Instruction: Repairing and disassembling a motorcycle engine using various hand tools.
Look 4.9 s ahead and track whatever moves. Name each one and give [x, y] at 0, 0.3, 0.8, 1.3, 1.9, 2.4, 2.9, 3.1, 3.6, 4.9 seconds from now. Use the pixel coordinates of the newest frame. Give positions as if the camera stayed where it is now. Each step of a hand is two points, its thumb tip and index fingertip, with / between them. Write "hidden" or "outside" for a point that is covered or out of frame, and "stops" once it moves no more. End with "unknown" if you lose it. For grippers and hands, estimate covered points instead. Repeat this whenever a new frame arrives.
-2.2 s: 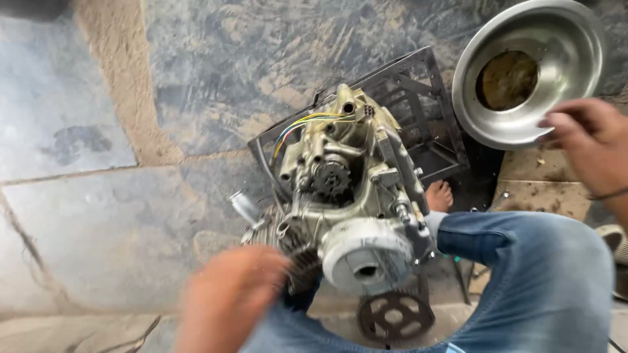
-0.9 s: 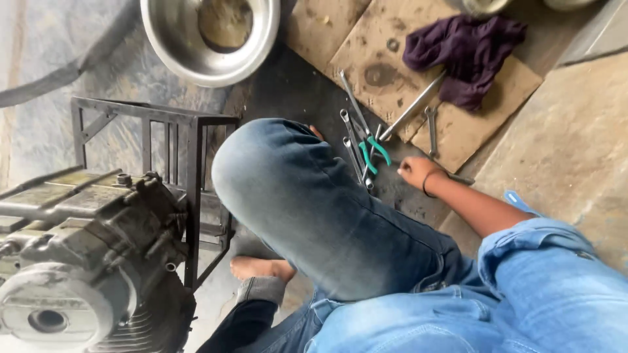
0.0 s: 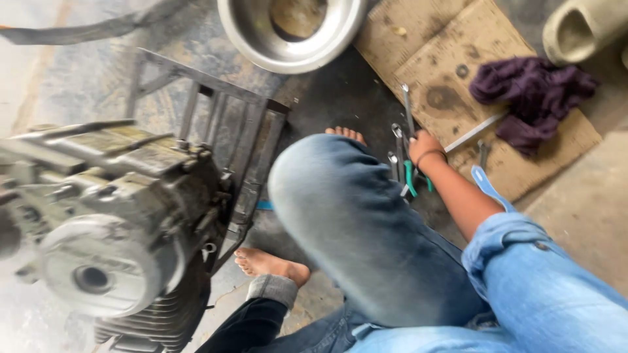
long silver ring spanner: [411, 124] [420, 120] [370, 65] [109, 274] [251, 294] outside [203, 344] [203, 323] [206, 351] [237, 241]
right hand: [412, 141]/[417, 136] [409, 117]/[411, 113] [358, 96]/[353, 84] [94, 290]/[63, 253] [191, 302]/[210, 285] [176, 352]/[170, 330] [180, 345]/[171, 327] [182, 321]/[176, 308] [162, 330]/[170, 339] [246, 293]/[244, 259]

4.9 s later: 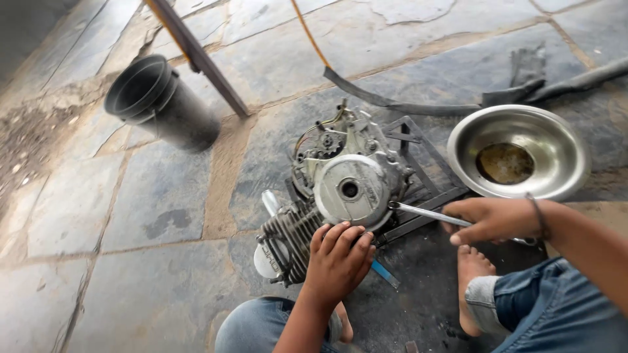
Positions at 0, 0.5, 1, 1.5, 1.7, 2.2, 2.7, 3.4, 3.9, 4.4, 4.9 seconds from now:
long silver ring spanner: [461, 224] [464, 162] [396, 264] [394, 269] [408, 264] [452, 189] [449, 198] [378, 278] [349, 287] [399, 270] [433, 224]
left hand: [372, 247]/[369, 234] [368, 249]/[366, 237] [364, 252]/[360, 235] [365, 256]/[361, 235] [366, 257]/[363, 236] [367, 256]/[364, 237] [334, 243]/[324, 230] [302, 237]/[296, 233] [329, 233]/[312, 226] [333, 229]/[314, 230] [316, 224]/[311, 224]
right hand: [452, 251]/[446, 239] [459, 155]/[444, 164] [390, 245]/[383, 240] [385, 246]/[383, 244] [392, 236]/[388, 239] [431, 189]/[437, 183] [421, 197]/[442, 199] [372, 292]/[359, 283] [345, 280]/[341, 265] [365, 251]/[364, 259] [415, 227]/[419, 239]

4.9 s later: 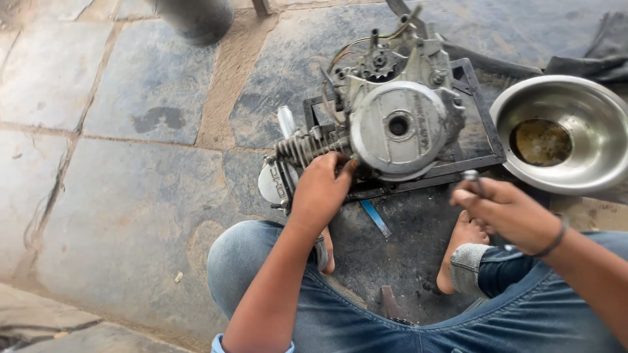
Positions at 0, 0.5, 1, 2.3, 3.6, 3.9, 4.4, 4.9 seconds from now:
long silver ring spanner: [481, 196] [490, 187] [504, 167] [493, 181] [455, 225] [513, 197] [499, 168] [457, 216]
left hand: [354, 163]/[344, 163] [358, 163]/[351, 156] [357, 168]/[349, 156] [361, 168]/[349, 150] [366, 170]/[353, 151] stops
right hand: [460, 194]/[457, 207] [472, 170]/[453, 191] [482, 155]/[471, 159] [451, 163]/[452, 168] [444, 178]/[434, 191] [491, 158]/[478, 186] [454, 153]/[470, 185] [423, 185]/[436, 201]

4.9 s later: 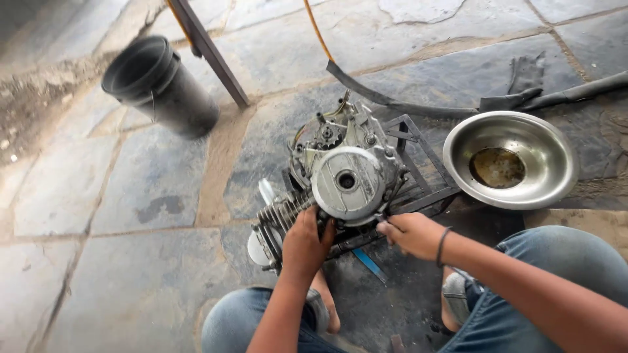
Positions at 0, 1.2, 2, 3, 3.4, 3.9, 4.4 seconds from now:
long silver ring spanner: [417, 245] [442, 196] [451, 189] [459, 198] [450, 211] [434, 238] [444, 237]
left hand: [332, 220]/[317, 206] [325, 219]/[315, 202] [352, 237]/[349, 224] [356, 238]/[353, 227] stops
right hand: [381, 223]/[398, 235] [409, 201]/[409, 189] [425, 198]/[412, 188] [411, 203]/[402, 193] [404, 211]/[398, 200] [401, 215]/[395, 200] [405, 214]/[396, 193]

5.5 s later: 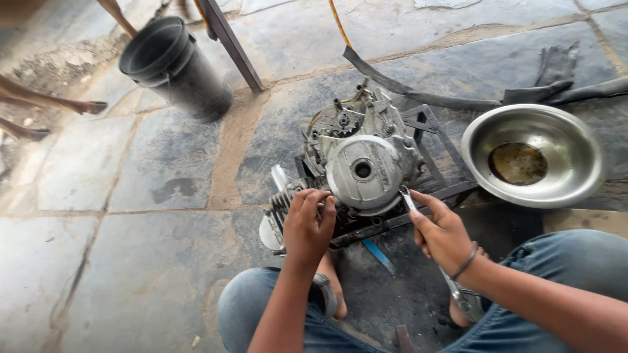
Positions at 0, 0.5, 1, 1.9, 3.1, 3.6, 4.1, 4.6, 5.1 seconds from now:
long silver ring spanner: [435, 247] [439, 250] [430, 249] [346, 241] [408, 217] [409, 224] [367, 271] [349, 268] [346, 266]
left hand: [336, 203]/[331, 198] [335, 207]/[325, 198] [353, 203]/[322, 183] [319, 210]/[308, 198] [330, 205]/[328, 205] [347, 212]/[321, 198] [344, 209]/[322, 198] [350, 235]/[345, 229] [349, 244]/[339, 238]
right hand: [413, 215]/[411, 194] [420, 214]/[410, 218] [415, 257]/[420, 268] [352, 260]/[344, 256] [416, 232]/[383, 209] [416, 236]/[381, 210] [363, 263]/[356, 258] [342, 259]/[344, 262] [342, 265]/[352, 252]

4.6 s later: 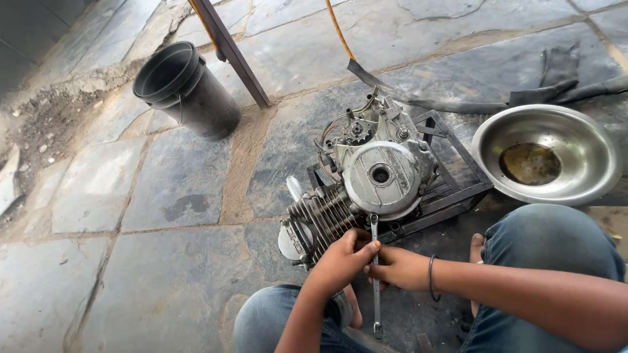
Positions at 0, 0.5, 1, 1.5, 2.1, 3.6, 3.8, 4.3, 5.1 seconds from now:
long silver ring spanner: [376, 276] [373, 274] [376, 272] [348, 264] [334, 251] [318, 226] [339, 192] [316, 216] [396, 250]
left hand: [376, 241]/[369, 237] [375, 251]/[363, 246] [386, 298]/[364, 253] [341, 273]/[338, 243] [325, 237]/[315, 222] [327, 212]/[305, 208] [330, 186]/[322, 200] [315, 212]/[326, 218] [375, 238]/[380, 233]
right hand: [367, 267]/[368, 270] [368, 273]/[376, 259] [375, 277]/[382, 271] [378, 302]/[374, 284] [411, 263]/[411, 248] [434, 263]/[435, 251] [448, 256]/[448, 245] [435, 252]/[436, 241] [400, 255]/[395, 261]

